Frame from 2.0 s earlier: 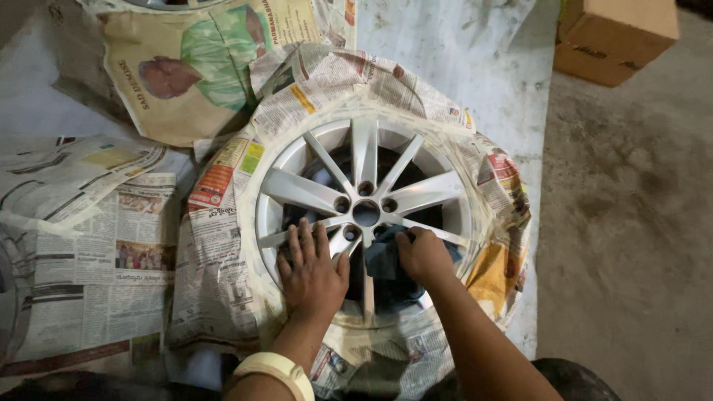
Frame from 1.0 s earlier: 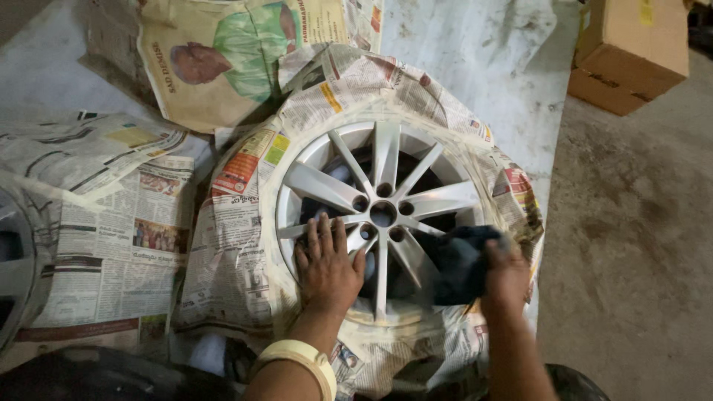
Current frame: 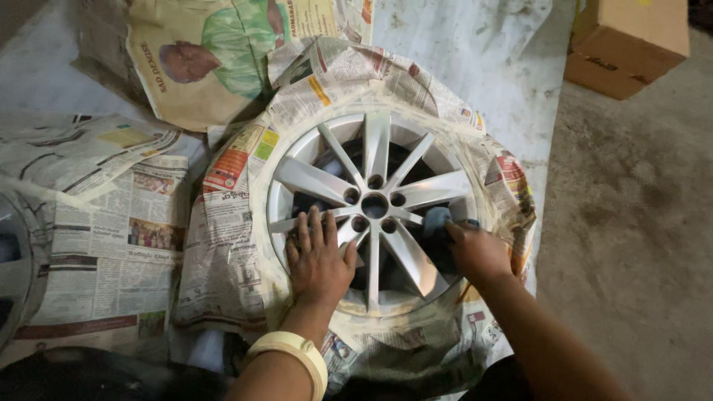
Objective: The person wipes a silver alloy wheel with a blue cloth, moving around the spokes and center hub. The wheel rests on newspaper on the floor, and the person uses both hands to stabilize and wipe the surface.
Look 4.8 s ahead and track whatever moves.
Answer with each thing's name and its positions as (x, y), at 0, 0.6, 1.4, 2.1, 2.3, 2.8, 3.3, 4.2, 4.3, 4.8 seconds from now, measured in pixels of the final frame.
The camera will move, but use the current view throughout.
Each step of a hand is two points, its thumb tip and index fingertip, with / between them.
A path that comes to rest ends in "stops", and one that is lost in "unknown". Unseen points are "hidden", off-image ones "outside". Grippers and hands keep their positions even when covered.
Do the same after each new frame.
blue cloth: (441, 232) (451, 295) (442, 281) (433, 226) (415, 216) (416, 219) (420, 216) (407, 219) (411, 218) (459, 210)
right hand: (452, 245)/(449, 226) (469, 311)/(463, 297) (446, 298)/(439, 259) (437, 239)/(446, 226) (413, 226)/(420, 217) (416, 226)/(413, 203) (408, 222)/(423, 213) (410, 221)/(406, 212) (418, 220)/(416, 206) (457, 205)/(476, 215)

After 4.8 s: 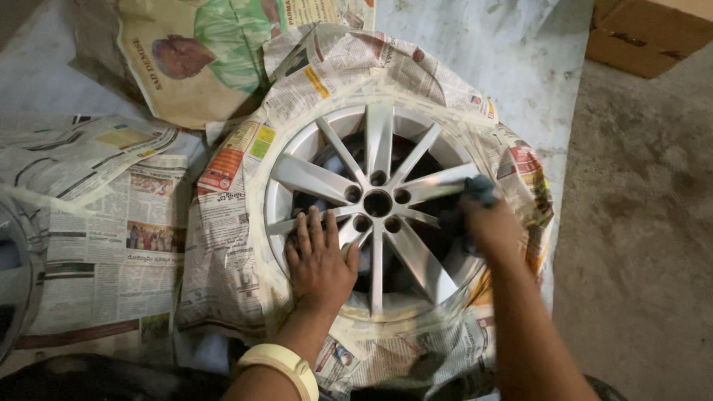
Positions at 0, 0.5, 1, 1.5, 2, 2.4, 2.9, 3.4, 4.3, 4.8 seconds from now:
blue cloth: (468, 206) (420, 204) (440, 205) (517, 190) (480, 192) (470, 197) (478, 204) (454, 216) (472, 195) (424, 190)
right hand: (466, 202)/(487, 211) (410, 215)/(419, 204) (429, 211)/(446, 219) (523, 184)/(535, 170) (475, 231)/(467, 208) (466, 233)/(455, 216) (470, 239)/(463, 222) (415, 228)/(425, 214) (445, 209)/(482, 188) (396, 204)/(408, 174)

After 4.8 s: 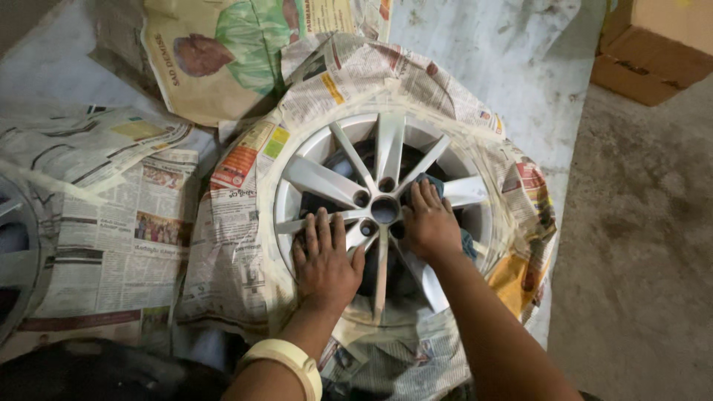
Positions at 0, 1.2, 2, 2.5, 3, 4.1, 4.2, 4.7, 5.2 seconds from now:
blue cloth: (432, 198) (454, 277) (424, 279) (387, 333) (221, 267) (264, 248) (266, 244) (260, 234) (269, 178)
left hand: (361, 247)/(335, 211) (356, 250)/(331, 214) (357, 251)/(331, 215) (336, 252)/(328, 235) (211, 246)/(230, 247) (279, 281)/(298, 260) (258, 267)/(283, 246) (296, 256)/(299, 237) (295, 217)/(284, 212)
right hand: (404, 210)/(417, 183) (458, 290)/(461, 274) (414, 311)/(420, 266) (412, 320)/(397, 291) (401, 264)/(423, 238) (363, 289)/(390, 245) stops

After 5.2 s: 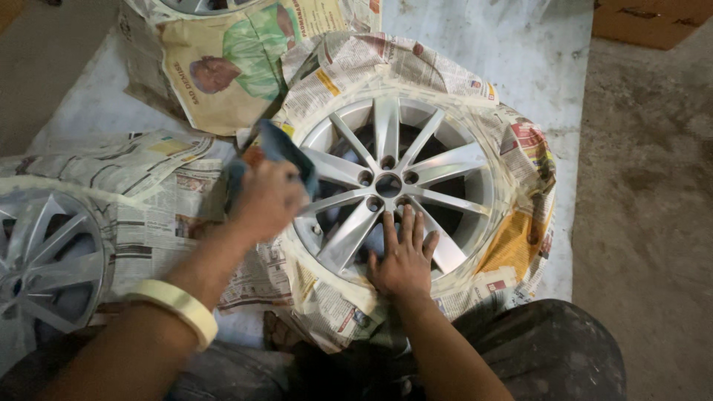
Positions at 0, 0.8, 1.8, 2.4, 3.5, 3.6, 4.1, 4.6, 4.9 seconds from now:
blue cloth: (274, 163) (249, 191) (285, 205) (291, 201) (277, 217) stops
left hand: (300, 194)/(292, 193) (232, 176)/(229, 179) (351, 205)/(354, 193) (361, 196)/(357, 185) (349, 205)/(352, 191) (342, 200)/(349, 190) (354, 192)/(348, 191) (351, 206)/(351, 190) (350, 205)/(349, 189)
right hand: (372, 254)/(391, 210) (371, 254)/(391, 211) (372, 252)/(392, 208) (370, 253)/(391, 208) (365, 253)/(384, 210) (366, 254)/(384, 210) (368, 255)/(385, 210) (369, 251)/(386, 206) (363, 221)/(379, 188)

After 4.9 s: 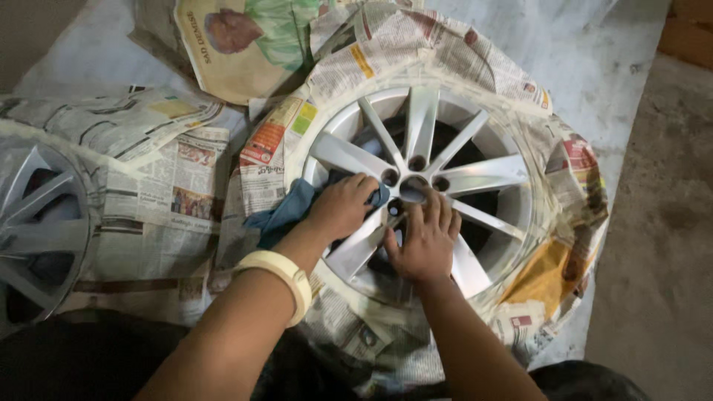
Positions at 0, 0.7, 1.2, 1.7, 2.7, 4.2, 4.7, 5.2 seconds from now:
blue cloth: (291, 211) (297, 204) (300, 200) (297, 201) (217, 85) (307, 170) (299, 165) (267, 210)
left hand: (371, 207)/(373, 189) (382, 201)/(374, 187) (374, 202)/(374, 188) (369, 205)/(376, 187) (181, 40)/(217, 39) (294, 200)/(315, 196) (312, 201)/(326, 194) (277, 194)/(287, 184)
right hand: (385, 230)/(409, 195) (389, 212)/(421, 183) (390, 213)/(421, 186) (390, 210)/(423, 184) (391, 212)/(421, 185) stops

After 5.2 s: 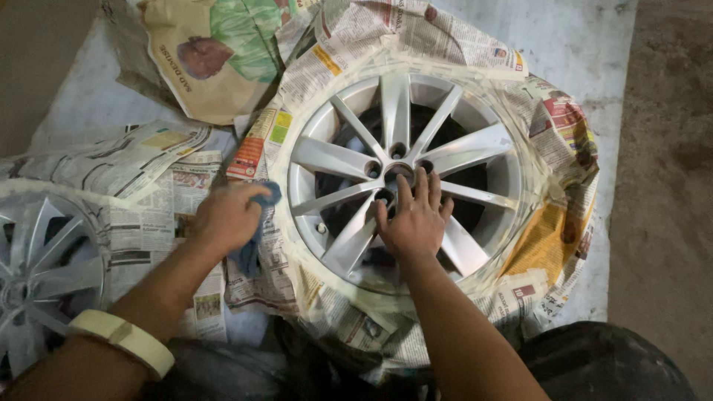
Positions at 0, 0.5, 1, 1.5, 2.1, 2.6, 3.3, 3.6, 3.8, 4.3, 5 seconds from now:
blue cloth: (254, 223) (268, 209) (289, 189) (236, 197) (275, 188) (243, 169) (266, 192) (260, 192) (256, 192) (256, 189) (250, 191)
left hand: (261, 206)/(270, 194) (280, 235)/(290, 208) (290, 199)/(301, 194) (216, 120)/(223, 119) (291, 215)/(275, 193) (242, 108)/(234, 109) (354, 181)/(356, 171) (357, 172)/(357, 176) (358, 173)/(364, 176) (349, 172)/(359, 167) (358, 180)/(352, 172)

